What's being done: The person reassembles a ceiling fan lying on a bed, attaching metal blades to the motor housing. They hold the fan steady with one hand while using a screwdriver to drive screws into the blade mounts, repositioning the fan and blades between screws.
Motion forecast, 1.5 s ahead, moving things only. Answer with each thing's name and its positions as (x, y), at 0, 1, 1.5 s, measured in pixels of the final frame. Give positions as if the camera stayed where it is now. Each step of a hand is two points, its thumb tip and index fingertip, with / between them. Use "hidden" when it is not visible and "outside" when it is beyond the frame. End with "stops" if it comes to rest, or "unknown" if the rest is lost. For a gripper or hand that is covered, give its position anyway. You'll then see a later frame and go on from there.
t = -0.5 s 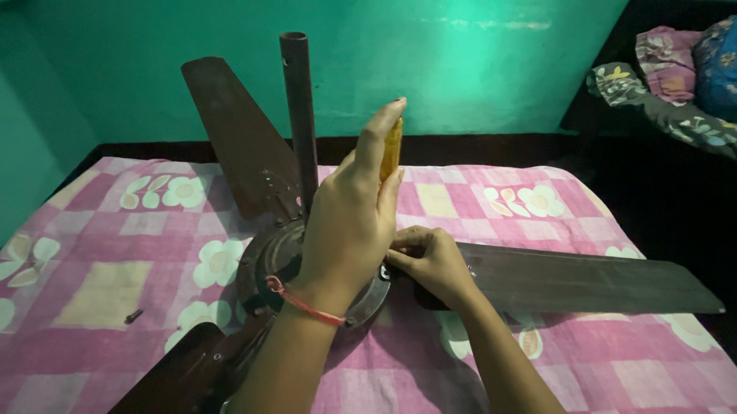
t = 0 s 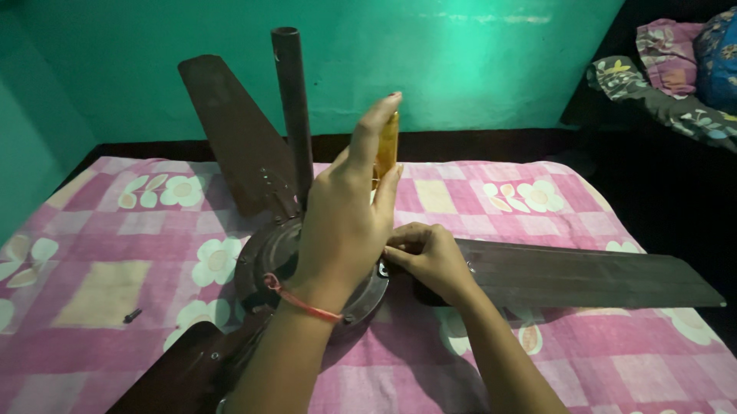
yellow-handled screwdriver: (387, 149) (402, 134) (403, 131)
left hand: (403, 163)/(390, 91) (414, 153)/(405, 80) (421, 144)/(409, 82)

